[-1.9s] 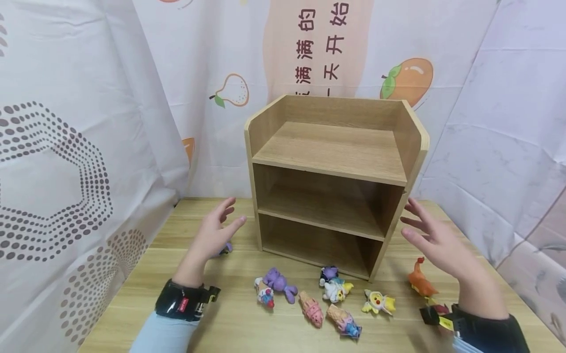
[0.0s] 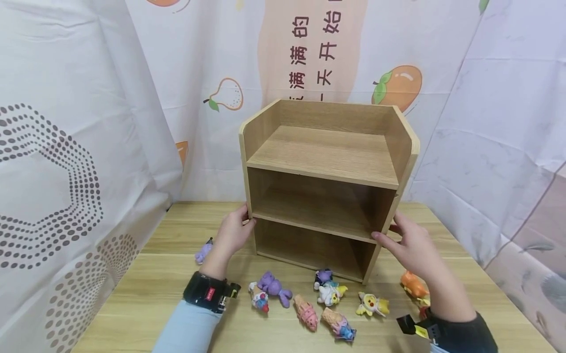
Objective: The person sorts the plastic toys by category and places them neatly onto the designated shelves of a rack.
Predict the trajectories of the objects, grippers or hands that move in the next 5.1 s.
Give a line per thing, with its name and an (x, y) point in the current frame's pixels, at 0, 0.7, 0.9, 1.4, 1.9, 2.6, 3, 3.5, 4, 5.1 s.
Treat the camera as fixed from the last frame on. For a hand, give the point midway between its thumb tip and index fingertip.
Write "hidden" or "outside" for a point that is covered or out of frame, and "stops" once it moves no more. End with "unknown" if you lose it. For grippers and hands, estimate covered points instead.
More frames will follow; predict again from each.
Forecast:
wooden three-tier shelf rack: (322, 188) (321, 187) (320, 188) (318, 186) (315, 183) (313, 180) stops
right hand: (382, 223) (383, 223) (382, 222) (380, 218) (377, 215) (376, 207) (374, 209) (372, 206) (372, 205) (381, 208)

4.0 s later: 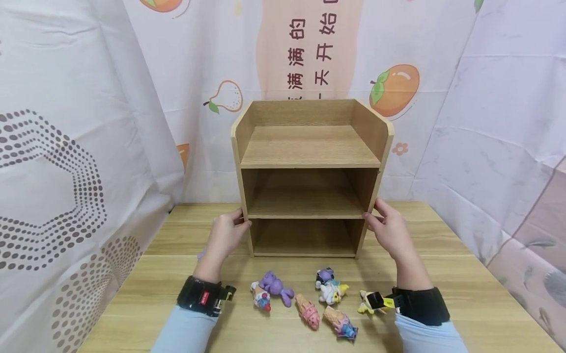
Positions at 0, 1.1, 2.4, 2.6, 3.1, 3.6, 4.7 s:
right hand: (371, 203) (380, 205) (384, 221) (384, 227) (395, 238) (414, 255) (424, 279)

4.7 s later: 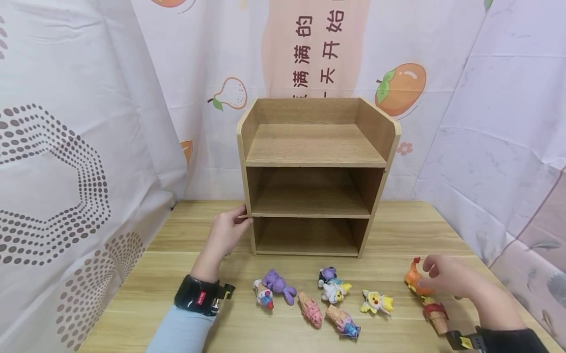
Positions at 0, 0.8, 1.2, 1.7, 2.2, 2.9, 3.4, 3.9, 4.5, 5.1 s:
orange and yellow fox figurine: (417, 279) (417, 280) (413, 277) (413, 278) (411, 276) (407, 273) (403, 264) (393, 257) (379, 253) (361, 242)
right hand: (428, 280) (422, 284) (421, 284) (422, 286) (425, 283) (419, 273) (410, 265) (398, 258) (385, 252) (368, 242)

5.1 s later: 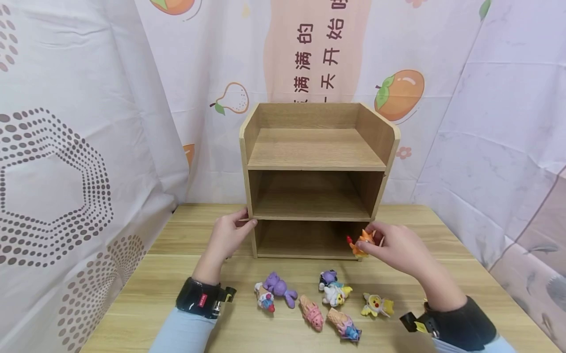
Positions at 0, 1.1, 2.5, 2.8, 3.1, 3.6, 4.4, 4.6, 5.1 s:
orange and yellow fox figurine: (362, 243) (351, 212) (367, 171) (368, 164) (367, 158) (363, 151) (356, 146) stops
right hand: (369, 244) (357, 210) (375, 164) (377, 157) (377, 151) (370, 144) (365, 141) (364, 140) (363, 137)

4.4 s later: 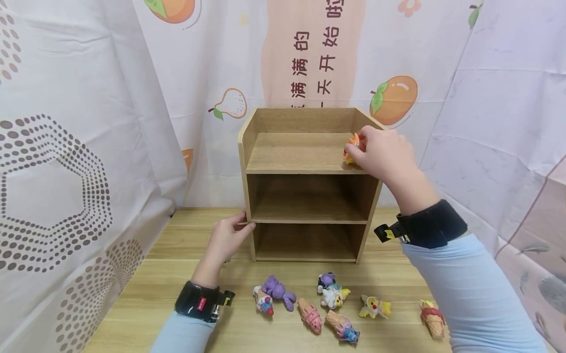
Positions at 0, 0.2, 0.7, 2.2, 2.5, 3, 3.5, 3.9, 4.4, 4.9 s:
right hand: (361, 145) (360, 144) (358, 141) (373, 153) (372, 178) (366, 213) (362, 237) (366, 259) (368, 283) (371, 293)

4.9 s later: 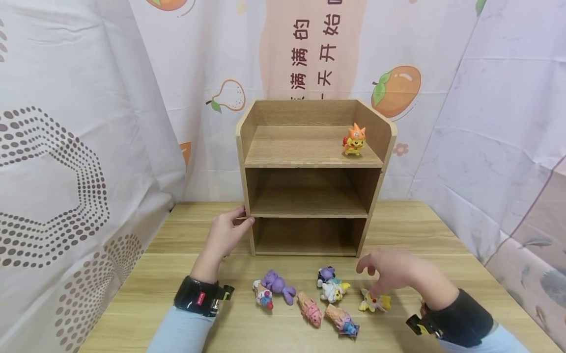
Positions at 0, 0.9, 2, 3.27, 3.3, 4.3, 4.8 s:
yellow and white animal figurine: (375, 301) (373, 300) (372, 300) (369, 289) (369, 288) (361, 268) (356, 261)
right hand: (372, 288) (376, 305) (377, 308) (377, 295) (376, 295) (363, 274) (358, 266)

